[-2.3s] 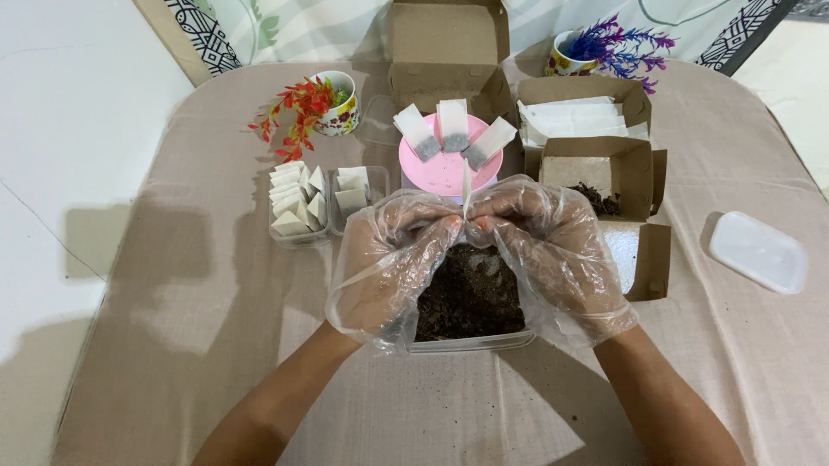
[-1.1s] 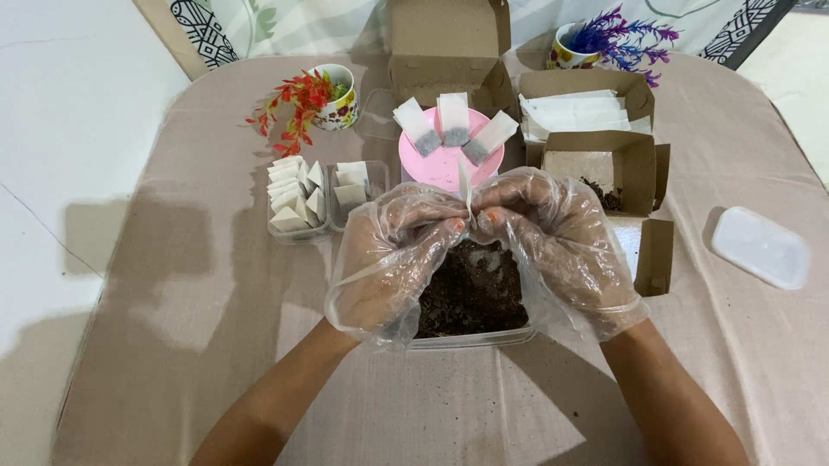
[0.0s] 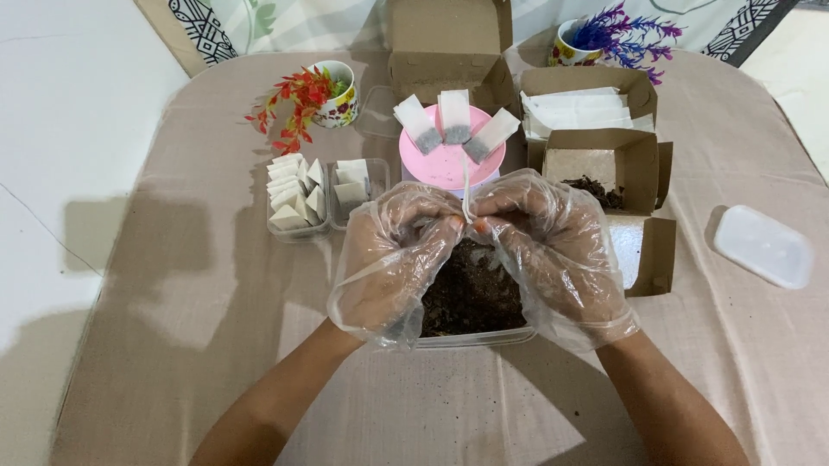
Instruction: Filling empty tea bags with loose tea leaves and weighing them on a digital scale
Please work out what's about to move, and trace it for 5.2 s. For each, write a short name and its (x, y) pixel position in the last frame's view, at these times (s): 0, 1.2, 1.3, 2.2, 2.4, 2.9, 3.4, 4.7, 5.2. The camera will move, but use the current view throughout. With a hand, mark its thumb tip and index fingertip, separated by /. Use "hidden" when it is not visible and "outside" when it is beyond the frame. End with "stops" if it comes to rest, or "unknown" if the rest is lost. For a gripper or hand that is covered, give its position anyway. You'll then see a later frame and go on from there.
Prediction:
white paper tea bag: (466, 194) (467, 191) (468, 191) (462, 202) (464, 203) (460, 202) (464, 209) (461, 208) (464, 220)
left hand: (464, 215)/(454, 214) (470, 211)/(457, 210) (472, 210)/(463, 211) (472, 226)/(459, 209) (467, 223)/(458, 211) (468, 222)/(460, 212) (460, 223)/(455, 215) (461, 224)/(455, 218) (455, 212)/(455, 181)

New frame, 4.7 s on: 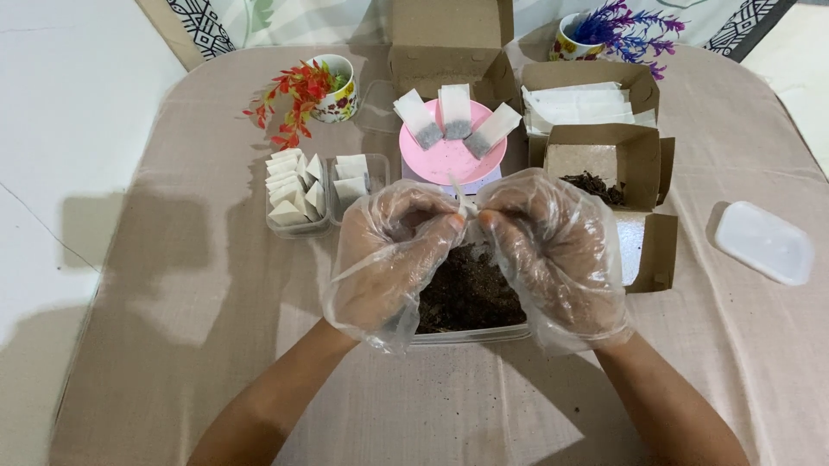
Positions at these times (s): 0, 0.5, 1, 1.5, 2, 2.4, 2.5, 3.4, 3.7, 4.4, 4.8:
white paper tea bag: (464, 203) (466, 216) (472, 226) (467, 222) (465, 216) (466, 217) (464, 211) (467, 213) (474, 212) (475, 210) (482, 207)
left hand: (463, 219)/(457, 213) (458, 207)/(457, 176) (465, 227)/(468, 218) (458, 216)/(460, 209) (459, 215)/(465, 219) (453, 225)/(434, 256) (460, 219)/(438, 249) (463, 215)/(426, 246) (465, 220)/(453, 243) (467, 223)/(462, 241) (455, 206)/(478, 208)
right hand: (481, 212)/(485, 210) (493, 218)/(483, 205) (496, 231)/(500, 191) (471, 236)/(477, 192) (479, 219)/(480, 198) (495, 206)/(499, 207) (485, 220)/(486, 200) (489, 217)/(492, 201) (483, 238)/(487, 216) (485, 231)/(493, 202) (475, 222)/(479, 198)

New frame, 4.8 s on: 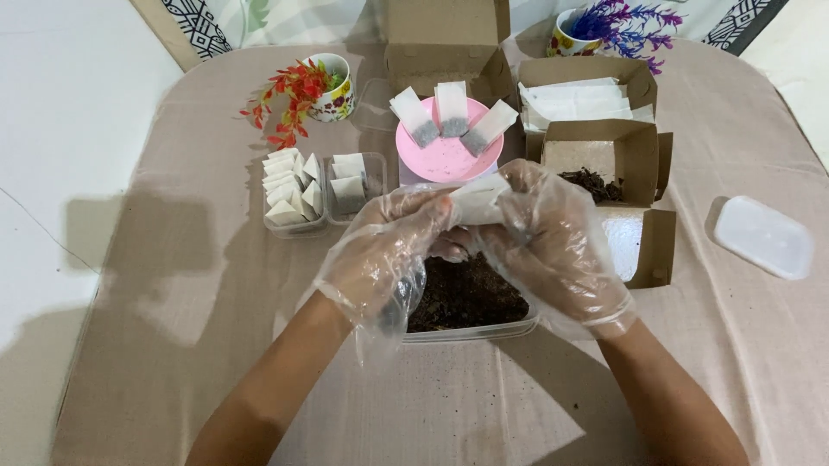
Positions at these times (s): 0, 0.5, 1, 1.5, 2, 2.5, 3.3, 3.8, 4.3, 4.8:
white paper tea bag: (477, 203) (465, 198) (462, 189) (447, 171) (434, 178) (425, 190) stops
left hand: (449, 202)/(472, 204) (448, 201)/(465, 194) (444, 194)/(459, 197) (422, 182)/(439, 181) (427, 177)/(434, 170) (416, 175)/(431, 184) (415, 172)/(419, 189) (408, 194)/(424, 198) stops
right hand: (471, 218)/(474, 194) (471, 220)/(485, 199) (479, 211)/(485, 208) (505, 215)/(478, 222) (480, 250)/(469, 248) (459, 280)/(450, 245) (481, 261)/(472, 248) (493, 261)/(451, 254) (509, 280)/(489, 255) (497, 254)/(478, 235)

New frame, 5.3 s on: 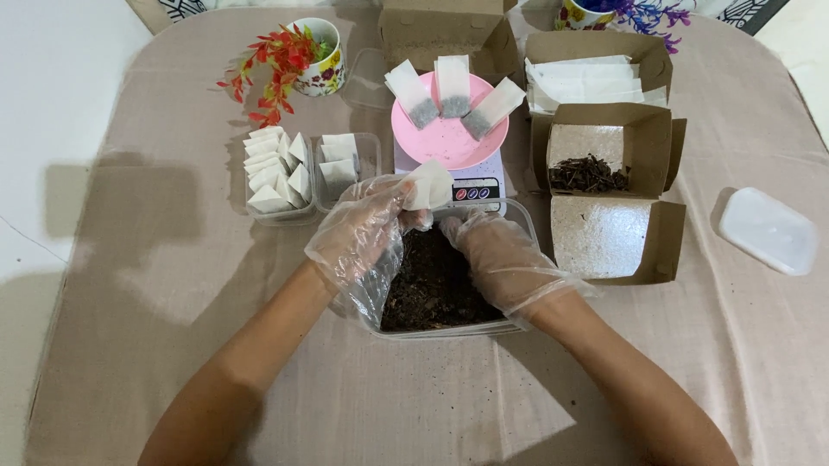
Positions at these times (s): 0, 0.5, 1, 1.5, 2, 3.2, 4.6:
white paper tea bag: (429, 186) (431, 185) (446, 217) (454, 228) (454, 230) (434, 207) (444, 229)
left hand: (410, 187)/(430, 191) (424, 174)/(432, 172) (432, 218)/(435, 224) (449, 207)/(447, 228) (448, 219)/(437, 234) (417, 204)/(426, 199) (438, 225)/(445, 224)
right hand: (467, 254)/(464, 236) (473, 254)/(466, 249) (500, 223)/(480, 208) (493, 221)/(475, 212) (490, 219)/(473, 215) (477, 267)/(466, 249) (479, 226)/(463, 220)

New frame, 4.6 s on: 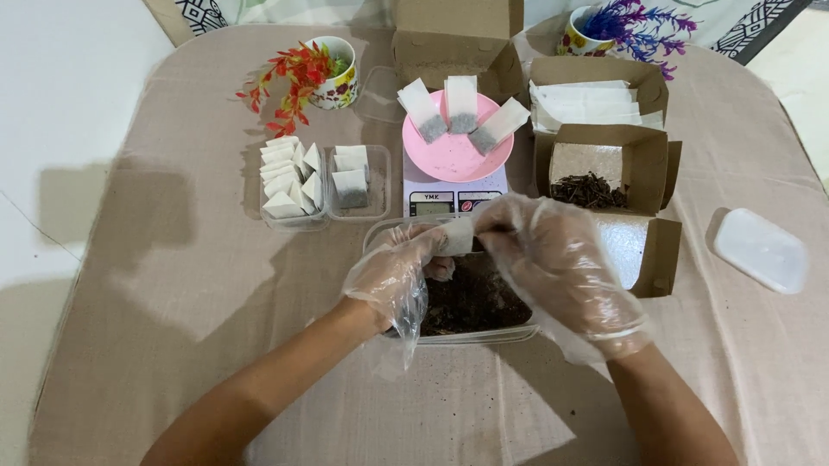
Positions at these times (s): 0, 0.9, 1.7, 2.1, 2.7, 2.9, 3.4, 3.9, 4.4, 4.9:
white paper tea bag: (452, 237) (439, 218) (454, 238) (453, 229) (477, 227) (476, 226) (479, 226) (468, 224) (453, 239) (461, 239)
left hand: (447, 233)/(453, 232) (421, 222)/(428, 215) (447, 236)/(454, 230) (433, 234)/(434, 232) (432, 245)/(445, 233) (453, 258)/(466, 247) (447, 247)/(465, 234) (457, 257)/(462, 236) (460, 241)/(455, 237) (459, 246)/(465, 230)
right hand: (488, 233)/(473, 227) (478, 261)/(470, 256) (488, 229)/(476, 220) (497, 241)/(483, 228) (506, 232)/(493, 226) (504, 220)/(495, 217) (465, 245)/(467, 218) (460, 248)/(455, 225) (458, 256)/(449, 243) (450, 248)/(452, 255)

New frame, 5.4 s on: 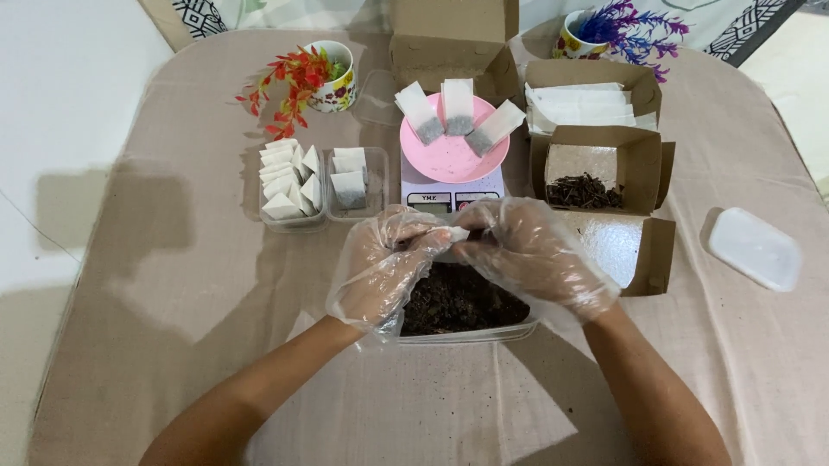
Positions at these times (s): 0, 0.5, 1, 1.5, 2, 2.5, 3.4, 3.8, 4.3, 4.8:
white paper tea bag: (449, 236) (456, 216) (445, 213) (442, 211) (438, 212) (451, 215) (443, 235) (440, 226) (443, 220) (437, 215)
left hand: (438, 236)/(423, 216) (450, 241)/(444, 218) (457, 233)/(454, 217) (439, 232)/(446, 225) (446, 230)/(438, 222) (435, 237)/(430, 222) (455, 252)/(442, 248) (449, 244)/(435, 242) (452, 252)/(442, 216) (451, 240)/(433, 226)
right hand: (460, 245)/(448, 240) (451, 230)/(463, 239) (445, 228)/(443, 233) (434, 230)/(446, 225) (437, 228)/(439, 230) (500, 226)/(494, 235) (481, 213)/(474, 225) (459, 223)/(461, 203) (443, 229)/(436, 210) (446, 242)/(444, 223)

